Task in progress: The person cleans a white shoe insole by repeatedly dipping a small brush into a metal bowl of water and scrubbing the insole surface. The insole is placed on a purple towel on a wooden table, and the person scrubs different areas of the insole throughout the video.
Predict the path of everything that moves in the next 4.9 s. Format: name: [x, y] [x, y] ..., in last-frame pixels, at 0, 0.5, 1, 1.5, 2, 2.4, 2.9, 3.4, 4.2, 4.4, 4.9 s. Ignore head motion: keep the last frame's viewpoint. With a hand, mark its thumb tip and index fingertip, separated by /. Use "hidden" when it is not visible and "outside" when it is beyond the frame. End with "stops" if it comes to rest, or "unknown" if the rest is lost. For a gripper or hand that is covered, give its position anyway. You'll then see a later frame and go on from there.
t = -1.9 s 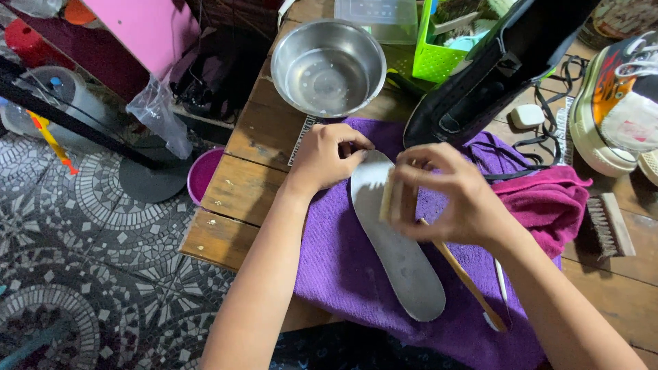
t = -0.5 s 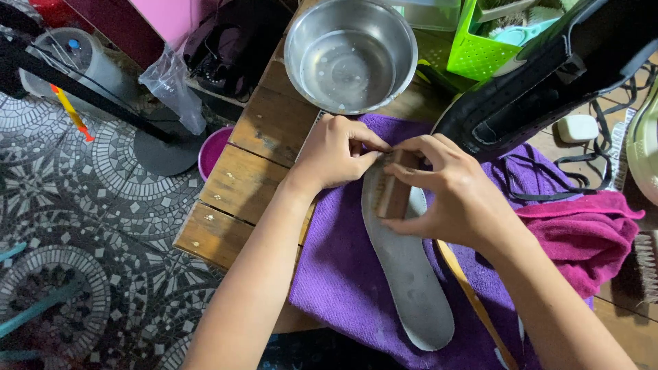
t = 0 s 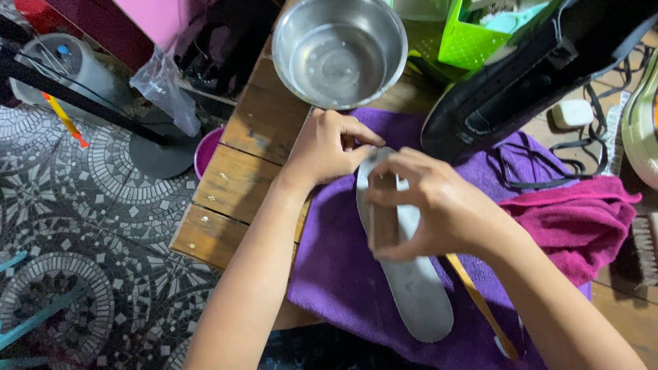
small wooden scrub brush: [383, 214] [404, 218] [405, 240] [431, 302] [414, 267] [400, 256] [406, 263] [381, 192] [385, 187] [398, 239] [405, 209]
right hand: [371, 253]/[359, 203] [399, 249]/[389, 208] [399, 267]/[393, 241] [427, 329]/[415, 305] [411, 298]/[399, 265] [398, 288]/[383, 255] [396, 302]/[386, 255] [365, 230]/[372, 186] [368, 218]/[371, 178] [390, 253]/[388, 234] [401, 254]/[382, 202]

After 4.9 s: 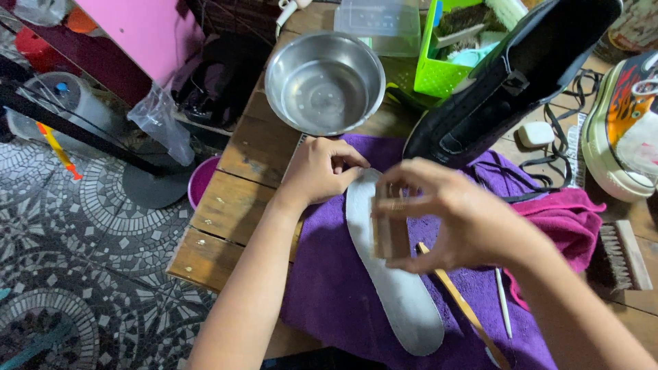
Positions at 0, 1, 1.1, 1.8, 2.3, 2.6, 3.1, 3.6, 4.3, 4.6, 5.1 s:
small wooden scrub brush: [390, 223] [332, 95] [332, 89] [404, 205] [403, 225] [404, 223] [396, 226] [396, 230] [377, 210] [372, 200] [365, 212]
left hand: [365, 171]/[369, 169] [360, 173]/[366, 167] [360, 174]/[366, 168] [361, 172]/[367, 165] [365, 172]/[370, 165] [364, 172]/[370, 167] [362, 174]/[369, 169] [364, 173]/[370, 167] [361, 169]/[370, 163] [355, 169]/[369, 161] [354, 170]/[370, 155]
right hand: [389, 266]/[368, 217] [311, 104]/[337, 89] [317, 100]/[343, 90] [406, 233]/[409, 163] [391, 261]/[398, 204] [390, 256]/[394, 197] [383, 261]/[385, 200] [386, 265]/[391, 217] [371, 245]/[368, 197] [370, 235]/[365, 186] [363, 250]/[357, 202]

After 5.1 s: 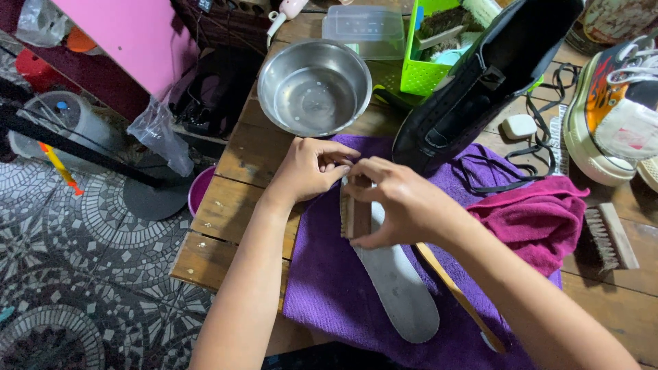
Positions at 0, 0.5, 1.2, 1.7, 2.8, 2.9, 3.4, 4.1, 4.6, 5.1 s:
small wooden scrub brush: [356, 209] [352, 196] [380, 225] [392, 229] [406, 319] [394, 299] [398, 284] [418, 311] [424, 307] [419, 318]
right hand: [355, 245]/[347, 200] [349, 230]/[346, 185] [386, 257]/[376, 216] [397, 262]/[393, 222] [410, 356]/[376, 306] [397, 330]/[361, 285] [403, 319]/[370, 273] [409, 357]/[399, 300] [416, 347]/[405, 287] [406, 359]/[397, 300]

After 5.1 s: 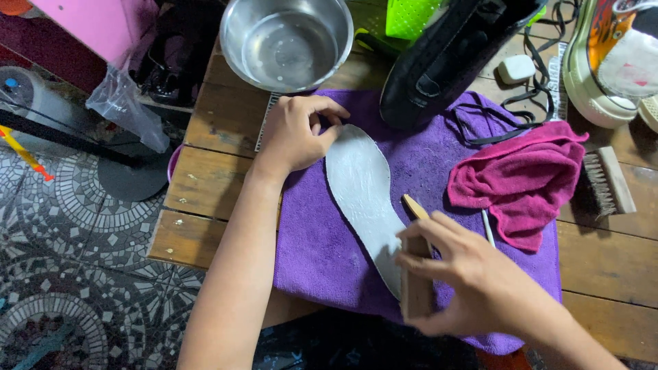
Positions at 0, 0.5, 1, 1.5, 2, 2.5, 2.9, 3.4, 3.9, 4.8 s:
small wooden scrub brush: [415, 277] [392, 199] [394, 189] [370, 158] [365, 161] [353, 150] [338, 169] [335, 144] [353, 154] [376, 188]
left hand: [338, 126]/[350, 119] [336, 125]/[348, 118] [337, 128]/[345, 122] [336, 128]/[344, 121] [336, 125]/[346, 119] [336, 124]/[344, 119] [327, 127]/[345, 103] [316, 103]/[341, 97] [334, 120]/[345, 114] [338, 126]/[343, 120]
right hand: [403, 319]/[392, 262] [380, 233]/[371, 189] [394, 230]/[383, 180] [366, 196]/[361, 147] [354, 193]/[349, 141] [346, 183]/[337, 126] [335, 197]/[323, 144] [328, 174]/[328, 123] [341, 187]/[346, 139] [377, 226]/[369, 181]

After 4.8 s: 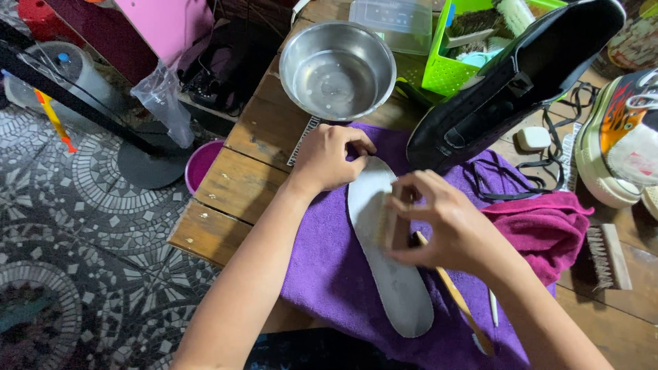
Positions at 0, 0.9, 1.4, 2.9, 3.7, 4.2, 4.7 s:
small wooden scrub brush: [394, 220] [398, 206] [393, 215] [342, 74] [369, 72] [412, 190] [405, 222]
right hand: [389, 255]/[389, 212] [391, 238]/[397, 199] [382, 248]/[382, 201] [321, 90]/[341, 64] [365, 54]/[372, 71] [425, 184]/[411, 172] [395, 266]/[407, 207]

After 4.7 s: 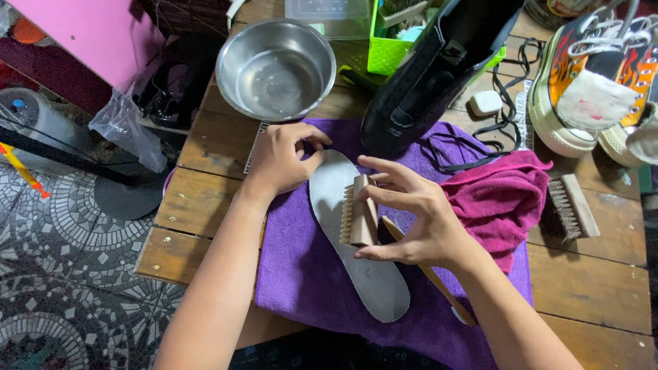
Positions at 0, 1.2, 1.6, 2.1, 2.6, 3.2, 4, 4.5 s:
small wooden scrub brush: [359, 211] [377, 267] [395, 293] [393, 282] [400, 307] [414, 286] [390, 295] [359, 278]
left hand: [326, 151]/[331, 143] [328, 148]/[338, 141] [332, 150]/[337, 143] [332, 150]/[339, 143] [331, 150]/[338, 143] [374, 302]/[361, 292] [366, 320]/[349, 334] [320, 186]/[322, 166]
right hand: [357, 255]/[356, 195] [373, 294]/[349, 229] [403, 325]/[361, 257] [389, 311]/[369, 241] [394, 346]/[368, 265] [407, 334]/[409, 238] [394, 338]/[364, 258] [374, 313]/[325, 244]

